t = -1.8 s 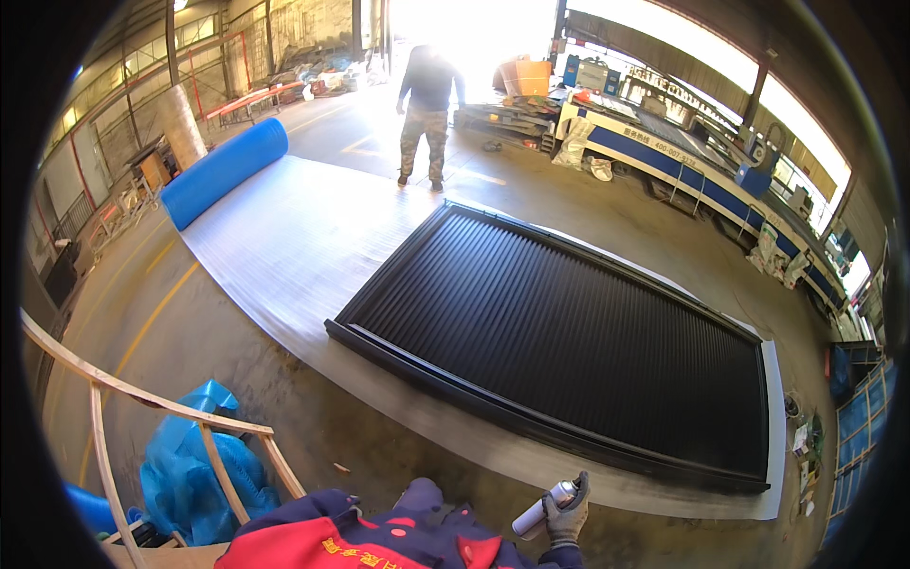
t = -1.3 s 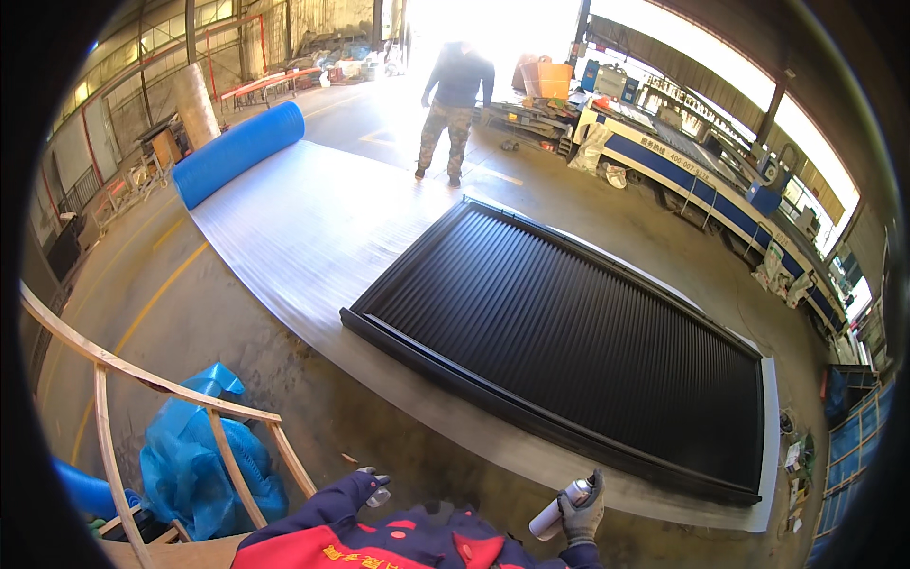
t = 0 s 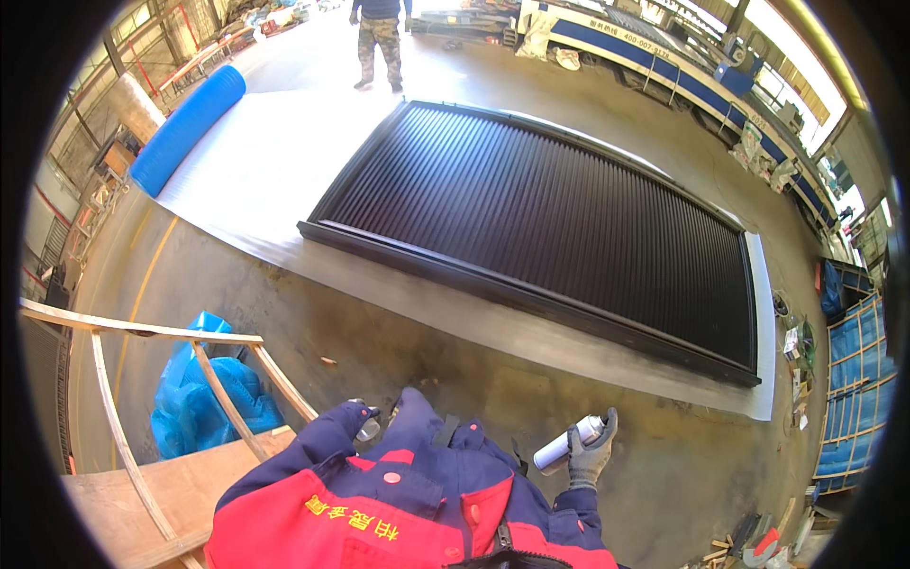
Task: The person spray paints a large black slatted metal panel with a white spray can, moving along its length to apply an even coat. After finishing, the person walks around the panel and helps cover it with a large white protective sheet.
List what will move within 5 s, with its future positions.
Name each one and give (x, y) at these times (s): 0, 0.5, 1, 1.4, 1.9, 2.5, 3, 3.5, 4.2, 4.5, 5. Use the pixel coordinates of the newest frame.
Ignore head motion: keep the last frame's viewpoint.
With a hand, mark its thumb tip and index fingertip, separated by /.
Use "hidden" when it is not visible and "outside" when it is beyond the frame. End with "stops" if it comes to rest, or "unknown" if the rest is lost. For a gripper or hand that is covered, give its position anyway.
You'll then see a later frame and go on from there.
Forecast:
white spray can: (567, 444) (624, 480) (678, 492) (694, 514) (799, 548) (795, 535) (790, 509) (817, 484) (822, 479) (826, 472) (834, 472)
clear plastic can cap: (367, 428) (419, 418) (506, 387) (540, 370) (651, 431) (735, 473) (758, 478) (805, 453) (830, 467) (832, 463) hidden
left hand: (375, 421)/(368, 416) (434, 410)/(423, 402) (527, 377)/(518, 369) (562, 366)/(553, 353) (611, 422)/(602, 406) (749, 468)/(738, 460) (771, 469)/(762, 464) (815, 442)/(809, 443) (829, 473)/(836, 457) (833, 466)/(836, 453) (833, 472)/(832, 464)
right hand: (574, 430)/(614, 410) (637, 465)/(669, 460) (692, 479)/(719, 479) (702, 508)/(723, 510) (801, 540)/(803, 551) unknown

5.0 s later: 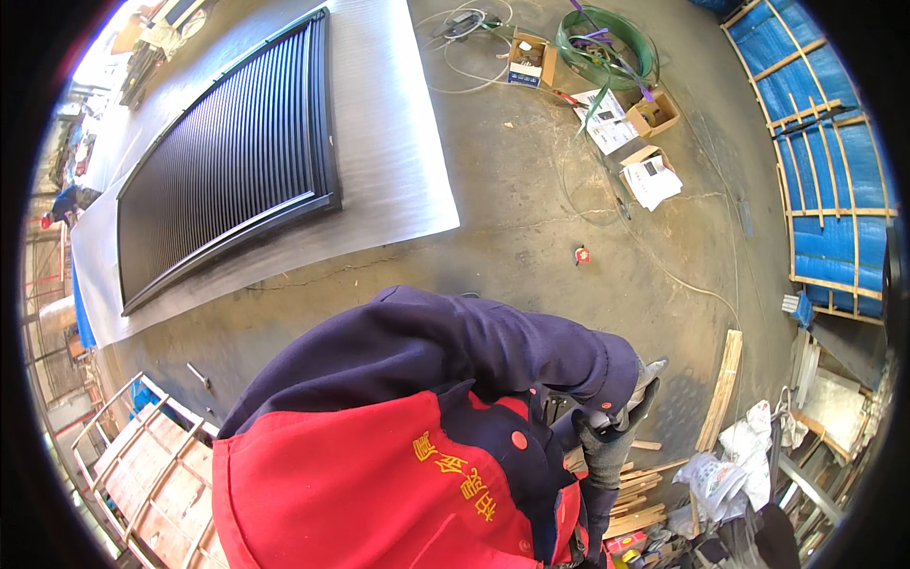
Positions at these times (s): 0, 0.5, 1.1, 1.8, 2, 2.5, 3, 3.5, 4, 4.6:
white spray can: (583, 448) (726, 359) (791, 312) (827, 340) (826, 352) (811, 389) (786, 458) (744, 494) (703, 478) hidden
clear plastic can cap: hidden hidden (798, 298) (821, 325) (819, 344) (801, 389) (784, 463) hidden hidden hidden
left hand: (621, 424)/(655, 370) (754, 319)/(749, 282) (801, 306)/(800, 292) (821, 329)/(822, 323) (817, 344)/(821, 345) (800, 386)/(802, 393) (786, 461)/(782, 464) (747, 486)/(744, 484) (703, 477)/(705, 474) (729, 469)/(726, 465)
right hand: (577, 414)/(656, 379) (725, 345)/(758, 297) (787, 304)/(802, 300) (828, 334)/(833, 338) (825, 345)/(830, 354) (814, 381)/(811, 396) (789, 452)/(781, 472) (752, 487)/(749, 502) (721, 455)/(703, 456) (730, 432)/(717, 425)

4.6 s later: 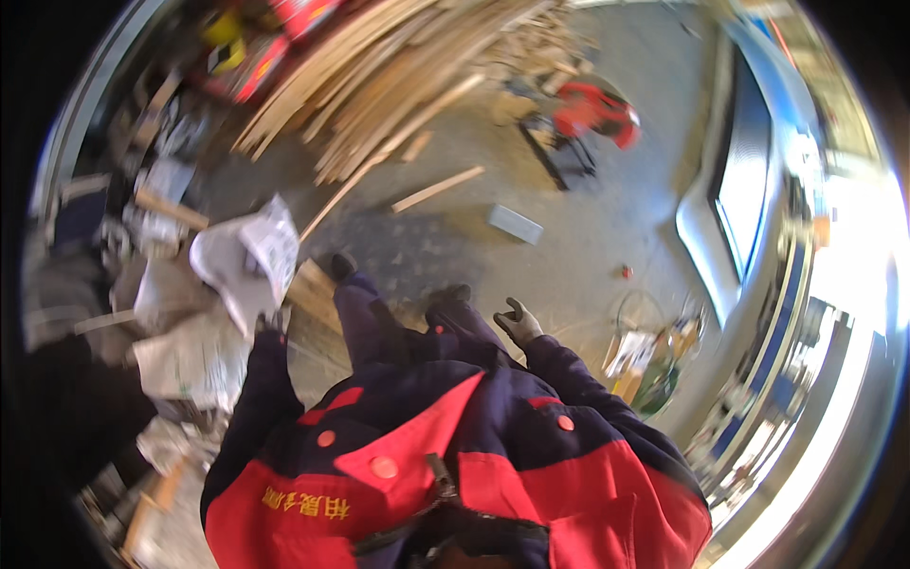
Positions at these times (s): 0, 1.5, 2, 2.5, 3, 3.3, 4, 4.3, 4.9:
left hand: (258, 307)/(262, 304) (856, 176)/(864, 170) (817, 91)/(820, 82) (815, 64)/(817, 56) unknown
right hand: (495, 318)/(508, 301) (687, 274)/(682, 276) (735, 197)/(730, 200) (732, 158)/(727, 164) (751, 89)/(750, 92) (740, 113)/(738, 117) (754, 61)/(753, 63) (749, 70)/(747, 73) (748, 55)/(746, 56)

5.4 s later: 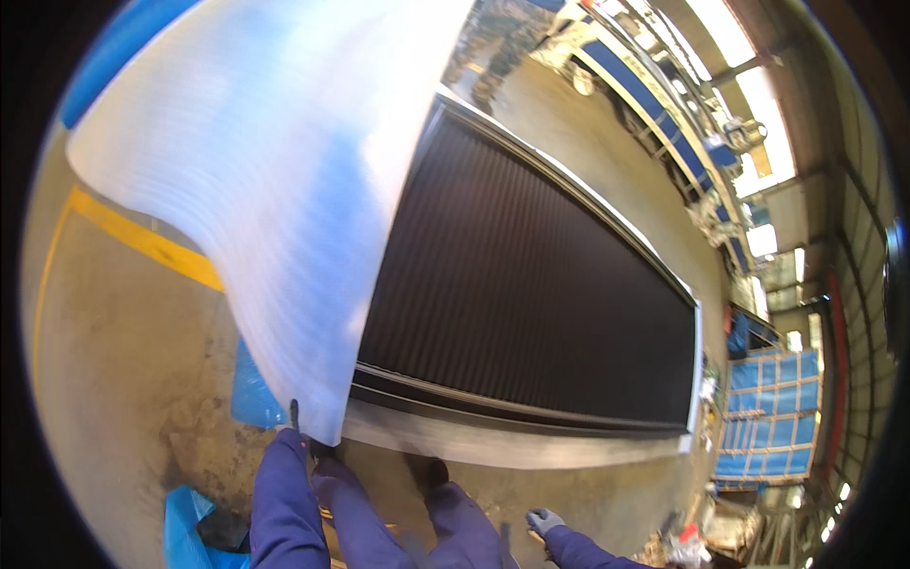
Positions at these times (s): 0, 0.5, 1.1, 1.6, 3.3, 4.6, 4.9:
white and blue foam sheet: (277, 185) (283, 122) (320, 36) (433, 136) (723, 405) (669, 366) (698, 382)
left hand: (294, 402)/(293, 405) (317, 446)/(305, 426) (185, 367)/(204, 354) (364, 440)/(357, 436) (573, 545)/(565, 513) (631, 446)/(629, 446) (620, 452)/(608, 447)
right hand: (524, 513)/(527, 512) (362, 523)/(360, 503) (321, 553)/(300, 506) outside/(319, 518) (681, 526)/(672, 513) (715, 491)/(710, 477) (717, 486)/(712, 472)

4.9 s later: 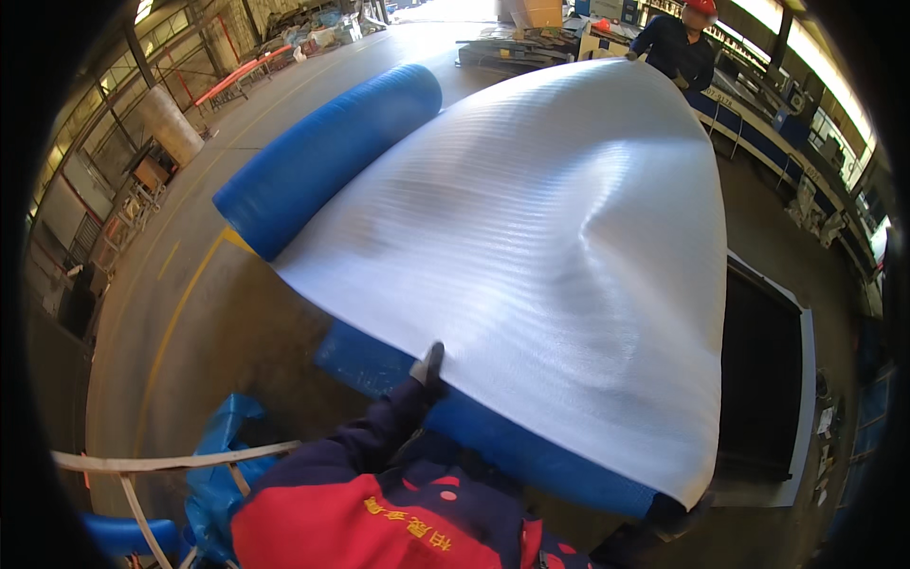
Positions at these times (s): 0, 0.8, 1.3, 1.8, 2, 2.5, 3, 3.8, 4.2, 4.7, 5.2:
white and blue foam sheet: (533, 263) (449, 223) (426, 215) (444, 223) (452, 227) (411, 234) (401, 222) (385, 204) (451, 230) (702, 314) (651, 261)
blue foam roll: (327, 156) (327, 156) (327, 156) (309, 179) (305, 181) (308, 160) (301, 129) stops
left hand: (430, 323)/(447, 335) (377, 310)/(400, 322) (361, 313)/(370, 339) (295, 232)/(282, 227) (291, 238)/(279, 229) (271, 237)/(265, 237) (300, 304)/(310, 336) (296, 252)/(295, 245) (347, 277)/(338, 252) (505, 197)/(544, 220) (599, 345)/(605, 351)
right hand: (711, 499)/(708, 473) (566, 362)/(547, 340) (445, 336)/(446, 326) (431, 327)/(449, 336) (398, 332)/(417, 348) (377, 359)/(404, 365) (397, 364)/(406, 356) (444, 347)/(458, 332) (697, 425)/(695, 407) (854, 461)/(852, 426) (704, 474)/(696, 416)

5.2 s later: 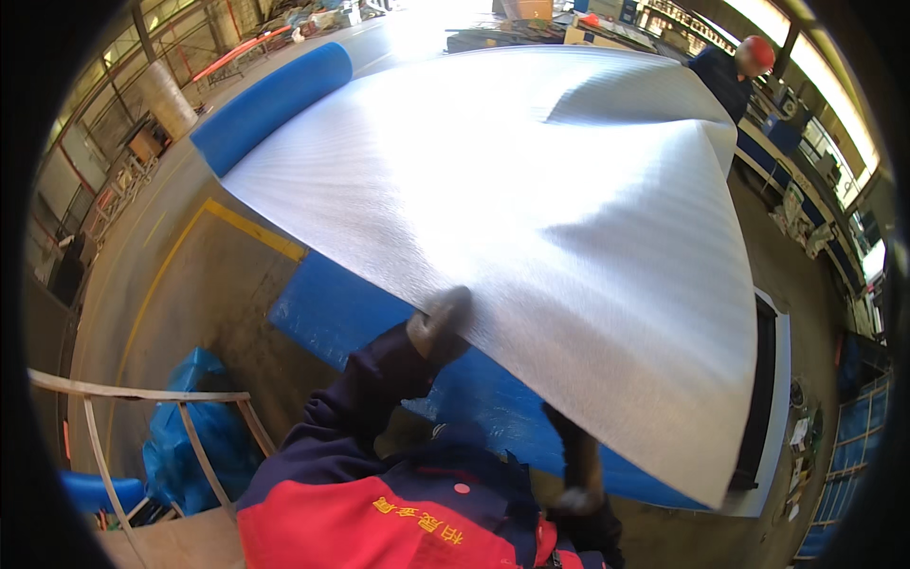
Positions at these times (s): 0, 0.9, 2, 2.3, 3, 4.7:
white and blue foam sheet: (526, 228) (742, 348) (791, 444) (786, 421) (782, 408) (756, 439)
left hand: (456, 312)/(474, 321) (690, 419)/(690, 414) (725, 479)/(719, 464) (763, 489)/(750, 496) (736, 481)/(725, 475) (728, 486)/(716, 488)
right hand: (588, 477)/(591, 408) (755, 486)/(750, 470) (793, 530)/(797, 510) (777, 501)/(771, 491) (759, 506)/(755, 502) (743, 509)/(747, 498)

